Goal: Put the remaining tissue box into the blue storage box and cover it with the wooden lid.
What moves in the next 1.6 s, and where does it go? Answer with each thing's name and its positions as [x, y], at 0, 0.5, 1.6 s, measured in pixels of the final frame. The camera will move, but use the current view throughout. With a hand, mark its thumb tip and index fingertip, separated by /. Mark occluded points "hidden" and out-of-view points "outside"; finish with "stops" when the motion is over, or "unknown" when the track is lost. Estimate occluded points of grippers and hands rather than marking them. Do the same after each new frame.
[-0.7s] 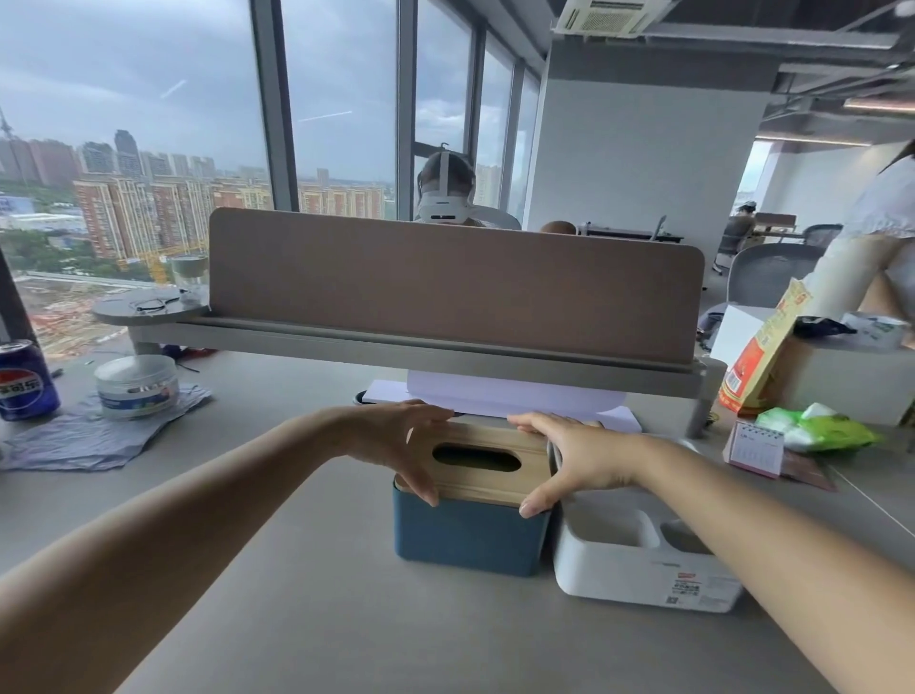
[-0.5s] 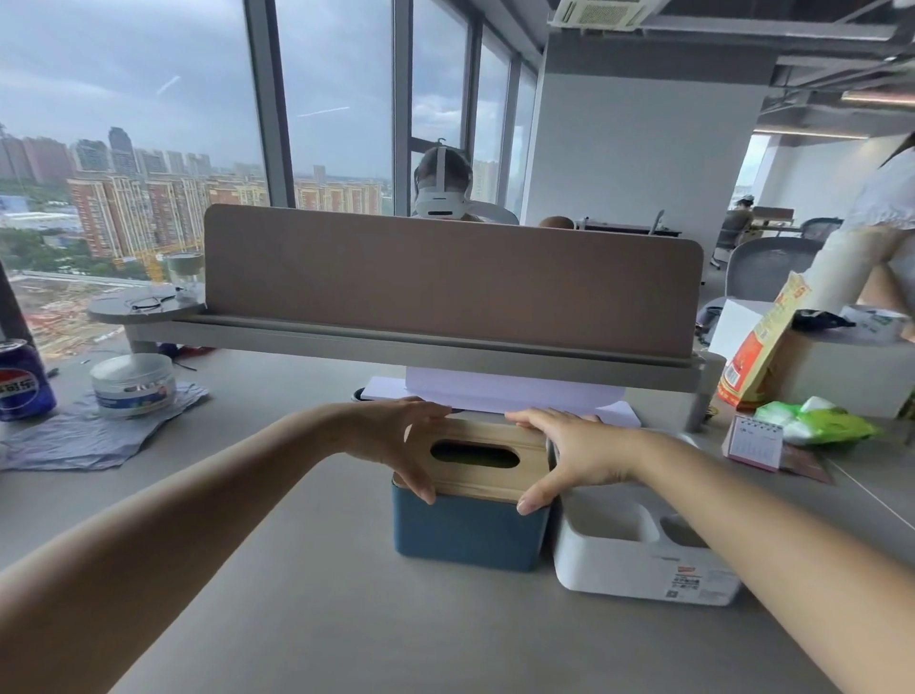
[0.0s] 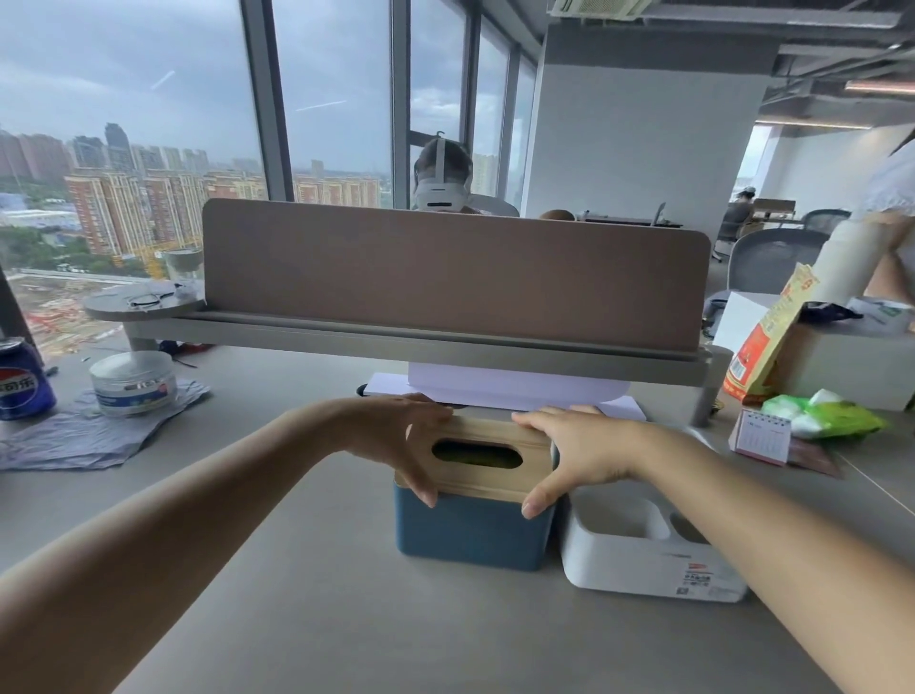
left hand: [437, 501]/[453, 409] [441, 500]/[462, 409] [428, 500]/[431, 435]
right hand: [519, 511]/[512, 411] [514, 504]/[507, 411] [538, 498]/[543, 479]

